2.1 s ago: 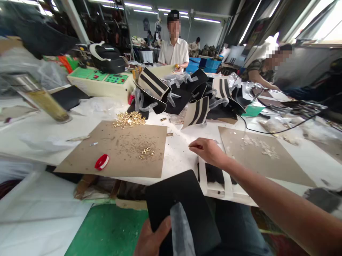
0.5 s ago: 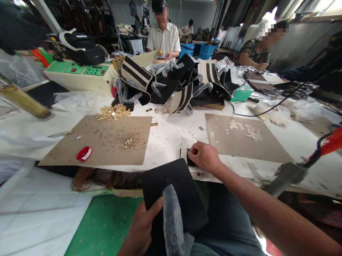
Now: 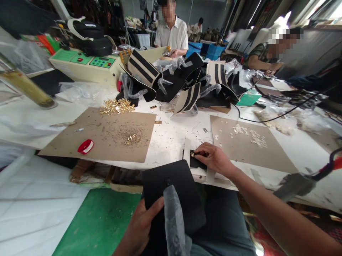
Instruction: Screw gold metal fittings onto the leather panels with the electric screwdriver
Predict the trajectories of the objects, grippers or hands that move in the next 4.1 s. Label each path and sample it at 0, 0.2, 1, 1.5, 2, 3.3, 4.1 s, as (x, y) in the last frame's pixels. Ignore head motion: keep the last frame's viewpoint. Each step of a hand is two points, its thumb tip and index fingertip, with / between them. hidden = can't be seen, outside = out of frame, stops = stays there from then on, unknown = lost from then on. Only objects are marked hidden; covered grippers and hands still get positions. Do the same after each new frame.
beige leather panel with black stripes and black back: (173, 203) (174, 203) (174, 204) (173, 204) (174, 206) (177, 206) (176, 228)
left hand: (164, 196)/(165, 185) (165, 196)/(164, 184) (165, 197)/(164, 185) (165, 198)/(166, 187) (165, 199)/(166, 186) (169, 203)/(167, 189) (169, 230)/(165, 204)
right hand: (196, 155)/(194, 154) (193, 154)/(192, 154) (197, 154)/(193, 153) (194, 156)/(195, 156) (194, 157)/(192, 159) (194, 156)/(192, 158) (221, 157)/(212, 149)

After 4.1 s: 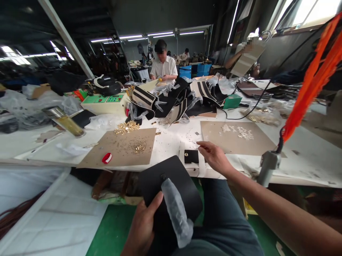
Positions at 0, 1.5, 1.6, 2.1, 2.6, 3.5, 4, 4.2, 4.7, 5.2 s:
beige leather panel with black stripes and black back: (170, 196) (194, 187) (195, 187) (193, 179) (193, 176) (191, 174) (192, 175) (191, 169) (190, 160) (190, 157)
left hand: (163, 192)/(163, 184) (189, 161)/(185, 157) (189, 165)/(187, 162) (185, 152)/(184, 156) (185, 151)/(184, 154) (184, 151)/(183, 152) (181, 151)/(177, 138) (184, 150)/(187, 149) (186, 151)/(185, 148) (185, 152)/(184, 149)
right hand: (200, 147)/(196, 144) (193, 160)/(195, 165) (192, 162)/(195, 168) (189, 153)/(195, 159) (190, 152)/(194, 156) (189, 151)/(194, 156) (190, 152)/(193, 156) (189, 151)/(191, 153) (226, 135)/(226, 133) (233, 132)/(236, 132)

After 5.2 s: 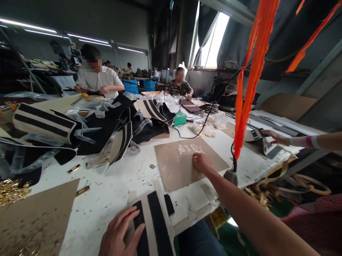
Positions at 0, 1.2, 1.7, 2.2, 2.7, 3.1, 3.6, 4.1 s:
beige leather panel with black stripes and black back: (150, 229) (146, 230) outside outside outside outside outside (145, 235)
grey electric screwdriver: (231, 179) (231, 179) (231, 179) (231, 179) (231, 179) (231, 179) (232, 196) (155, 169)
left hand: (139, 224)/(138, 214) (138, 224)/(137, 214) (142, 233)/(140, 221) (145, 239)/(140, 224) (147, 242)/(140, 225) (141, 230)/(140, 218) (140, 227)/(141, 216) (137, 226)/(137, 215)
right hand: (191, 157)/(193, 156) (186, 167)/(188, 162) (158, 202)/(160, 205) (141, 225)/(144, 229) (141, 219)/(142, 220) (163, 213)/(161, 207) (221, 192)/(226, 189) (143, 169)/(148, 179)

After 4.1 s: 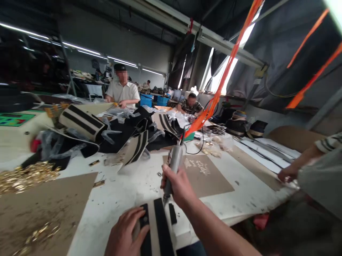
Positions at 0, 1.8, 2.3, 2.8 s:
beige leather panel with black stripes and black back: (151, 233) outside (150, 239) outside
grey electric screwdriver: (173, 169) hidden hidden (196, 201)
left hand: (146, 222)/(147, 212) (151, 226)/(150, 214) (157, 243)/(155, 222) (150, 234)/(150, 217)

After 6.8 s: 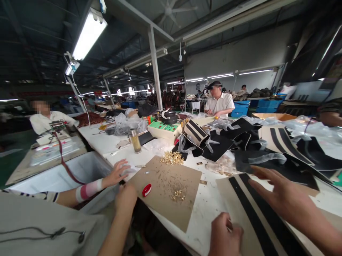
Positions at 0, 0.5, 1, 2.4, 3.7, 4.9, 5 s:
beige leather panel with black stripes and black back: (254, 217) (233, 191) stops
red glue bottle with white label: hidden hidden (177, 142) (216, 213) outside outside outside
white bottle cap: hidden hidden hidden (226, 197) (276, 253) outside outside
left hand: (235, 213)/(233, 218) (181, 149)/(181, 148) (165, 160)/(162, 157) (160, 216)/(165, 210) outside/(287, 253) outside outside
right hand: (249, 183)/(249, 171) (180, 137)/(180, 138) (178, 138)/(180, 139) (235, 199)/(226, 185) outside outside outside

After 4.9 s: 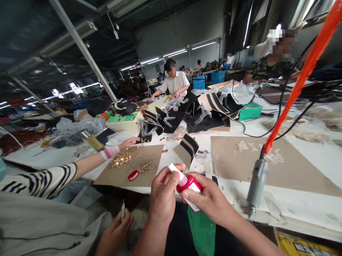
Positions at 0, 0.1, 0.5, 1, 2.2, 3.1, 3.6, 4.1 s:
red glue bottle with white label: (190, 191) (191, 191) (193, 192) (195, 188) (199, 185) (200, 185) (199, 182) (187, 194)
white bottle cap: (175, 171) (172, 171) (178, 169) (180, 167) (188, 169) (179, 162) (174, 183) hidden
left hand: (177, 171)/(179, 169) (178, 172)/(178, 168) (176, 169)/(179, 164) (148, 200)/(146, 199) (183, 159)/(189, 156) (173, 154)/(174, 155) (173, 170)/(177, 170) (184, 188)/(186, 185)
right hand: (182, 195)/(182, 189) (182, 196)/(182, 190) (184, 193)/(185, 189) (184, 190)/(186, 184) (190, 188)/(190, 182) (192, 189)/(191, 181) (193, 186)/(192, 178) (186, 184)/(182, 174)

